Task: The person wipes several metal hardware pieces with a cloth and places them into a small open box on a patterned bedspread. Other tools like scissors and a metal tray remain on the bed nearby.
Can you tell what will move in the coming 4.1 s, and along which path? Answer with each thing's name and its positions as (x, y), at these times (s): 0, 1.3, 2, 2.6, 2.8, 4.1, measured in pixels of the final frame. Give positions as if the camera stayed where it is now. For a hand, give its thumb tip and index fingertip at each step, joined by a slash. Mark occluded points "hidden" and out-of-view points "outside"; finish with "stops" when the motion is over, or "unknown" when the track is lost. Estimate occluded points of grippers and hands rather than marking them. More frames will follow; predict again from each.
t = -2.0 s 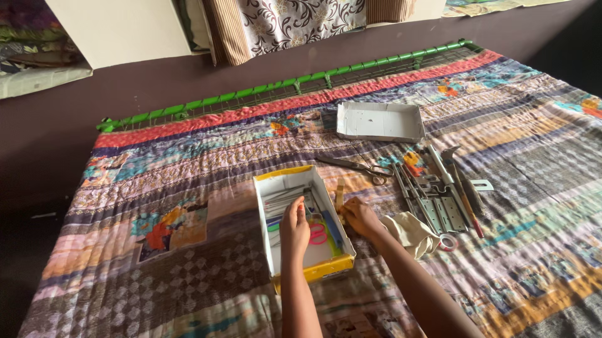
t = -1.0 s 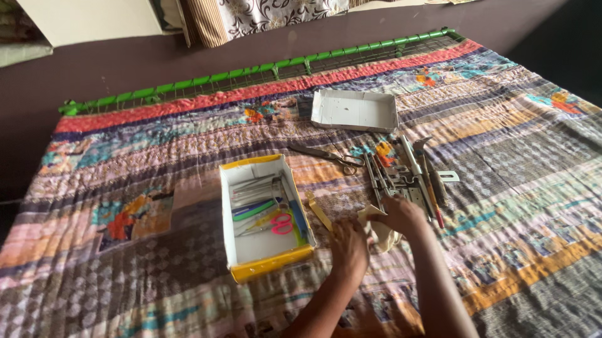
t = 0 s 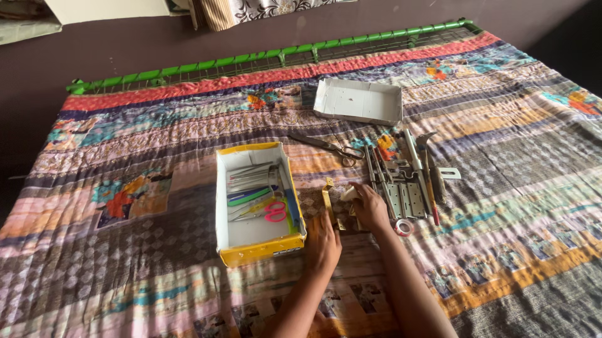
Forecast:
brass door handle: (328, 203) (348, 199) (341, 202) stops
cream wiping cloth: (351, 195) (337, 200) (353, 199) hidden hidden (342, 195)
left hand: (337, 228)/(323, 207) (328, 208)/(324, 200) (329, 207)/(325, 204) (339, 207)/(332, 211) (335, 206)/(331, 211) (334, 209)/(330, 213)
right hand: (356, 200)/(353, 184) (330, 210)/(329, 207) (346, 208)/(348, 202) (344, 209)/(350, 210) (341, 206)/(350, 205) (346, 202)/(347, 198)

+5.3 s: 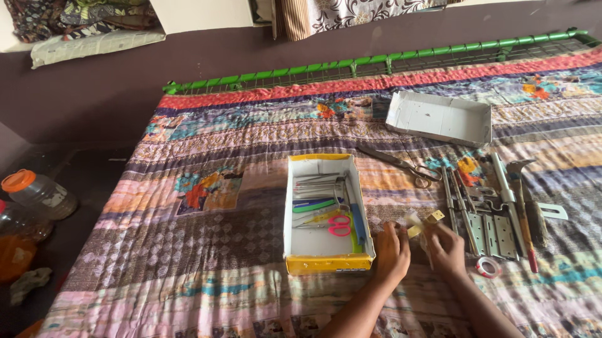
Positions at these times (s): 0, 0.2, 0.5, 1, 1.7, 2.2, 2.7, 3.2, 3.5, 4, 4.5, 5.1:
brass door handle: (419, 227) (416, 226) (419, 229) (423, 230) (424, 231) (421, 235) (419, 235) (422, 229) (425, 219) (430, 222) (419, 204) (384, 210)
cream wiping cloth: (417, 223) (391, 225) (388, 229) (407, 229) (413, 231) (458, 219) (441, 221) (441, 224) (449, 222) (428, 226) (406, 231) (429, 227)
left hand: (406, 230)/(399, 226) (398, 225)/(394, 226) (398, 226)/(399, 243) (398, 225)/(401, 233) (400, 226)/(401, 239) (402, 226)/(401, 237) (405, 229)/(403, 238) (414, 232)/(408, 233) (410, 232)/(410, 224) (409, 239)/(400, 207) (387, 223)/(395, 219) (393, 223)/(404, 221)
right hand: (429, 233)/(425, 229) (411, 254)/(406, 230) (406, 253)/(400, 232) (410, 246)/(407, 232) (414, 244)/(413, 232) (460, 213)/(467, 208) (436, 229)/(439, 216) (440, 222)/(446, 219) (446, 216)/(450, 206) (411, 241)/(404, 229) (416, 241)/(405, 235) (433, 232)/(425, 223)

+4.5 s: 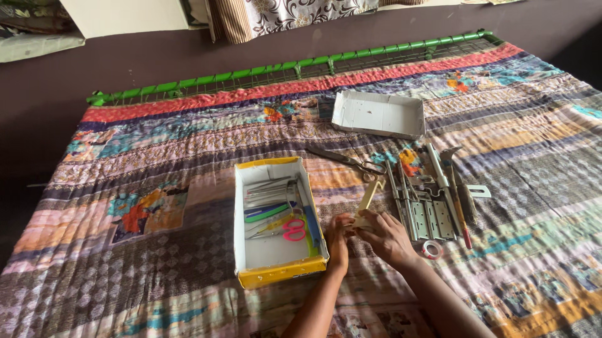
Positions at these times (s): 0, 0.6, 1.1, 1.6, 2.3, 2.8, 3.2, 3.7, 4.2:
brass door handle: (368, 198) (337, 208) (341, 208) (363, 214) (365, 218) (377, 222) (384, 218) (383, 228) (384, 231)
cream wiping cloth: (357, 225) (377, 219) (359, 240) (354, 227) (359, 230) (393, 236) (400, 219) (402, 227) (399, 230)
left hand: (341, 220)/(348, 215) (346, 219)/(356, 215) (349, 218)/(359, 221) (341, 219)/(355, 237) (349, 219)/(359, 239) (374, 229)/(368, 245) (373, 240)/(381, 222) (378, 235)/(370, 245) (379, 234)/(373, 247)
right hand: (367, 234)/(356, 230) (381, 223)/(373, 216) (363, 239)/(356, 226) (361, 233)/(357, 221) (364, 240)/(360, 229) (386, 212)/(386, 212) (395, 207)/(391, 204) (387, 215)/(385, 214) (387, 213)/(391, 220)

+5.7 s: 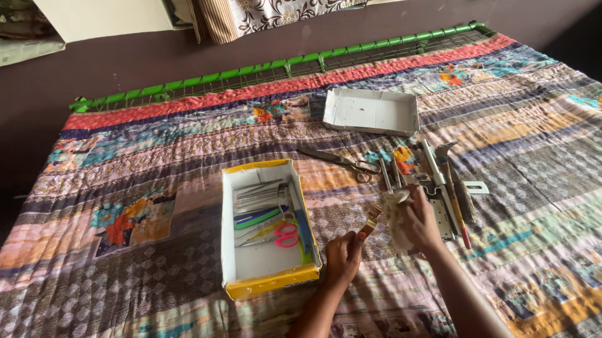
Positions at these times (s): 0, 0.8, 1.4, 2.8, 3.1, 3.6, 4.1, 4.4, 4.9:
brass door handle: (368, 226) hidden hidden (336, 215) (328, 217) (333, 218) (340, 218) (339, 216) (363, 214)
cream wiping cloth: (397, 218) (365, 216) (354, 214) (352, 246) (352, 243) hidden hidden hidden (376, 261)
left hand: (362, 233)/(357, 252) (352, 227)/(356, 237) (350, 228)/(357, 239) (329, 223)/(342, 210) (334, 219)/(338, 209) (337, 222)/(343, 217) (341, 222)/(348, 219) (341, 221)/(348, 219) (364, 229)/(373, 232)
right hand: (405, 201)/(401, 191) (360, 222)/(370, 209) (362, 226)/(361, 208) (350, 245)/(348, 233) (352, 257)/(347, 245) (350, 251)/(351, 244) (356, 268)/(353, 259) (355, 267)/(355, 266) (382, 243)/(386, 236)

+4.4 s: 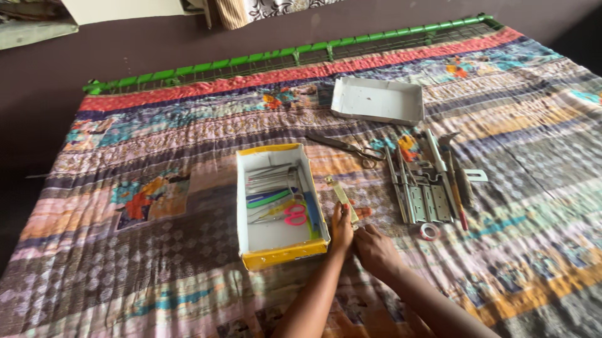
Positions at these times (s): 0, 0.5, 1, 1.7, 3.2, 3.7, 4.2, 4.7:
brass door handle: (343, 200) (368, 197) (374, 186) (292, 194) hidden (284, 181) stops
cream wiping cloth: hidden (379, 241) (379, 237) (383, 230) (383, 230) (383, 230) (379, 225) (408, 234)
left hand: (345, 204)/(352, 203) (368, 210)/(377, 214) (382, 204)/(377, 211) (291, 199)/(306, 193) (253, 182)/(261, 180) (266, 179)/(269, 176) (311, 186)/(312, 179) (398, 229)/(393, 212)
right hand: (358, 246)/(358, 245) (384, 225)/(388, 218) (385, 221)/(382, 204) (302, 226)/(302, 215) (279, 200)/(279, 197) (295, 193)/(297, 187) (374, 241)/(369, 215) (398, 199)/(398, 192)

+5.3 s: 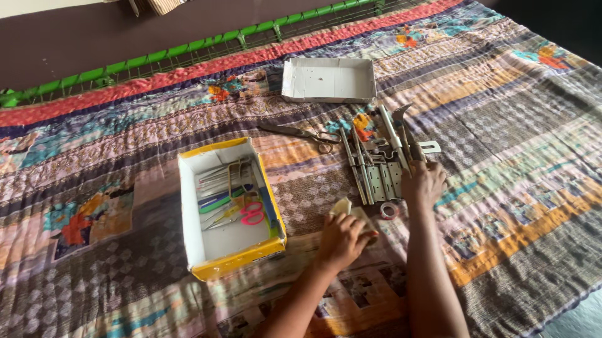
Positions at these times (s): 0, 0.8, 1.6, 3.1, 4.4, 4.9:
cream wiping cloth: (346, 212) (355, 230) (350, 232) (349, 239) (322, 203) (328, 191)
silver hinge: (393, 179) (393, 179) (392, 179) (307, 195) (309, 196) hidden
thin metal bolt piece: hidden (379, 155) (325, 179) stops
left hand: (375, 234)/(365, 223) (341, 209)/(344, 208) (326, 206)/(330, 200) (310, 202)/(306, 195) (299, 200)/(306, 196) (308, 193)/(316, 206)
right hand: (408, 171)/(414, 164) (364, 164)/(364, 164) (378, 180)/(391, 171) (327, 232)/(330, 207) (317, 233)/(307, 215) (319, 210)/(312, 192)

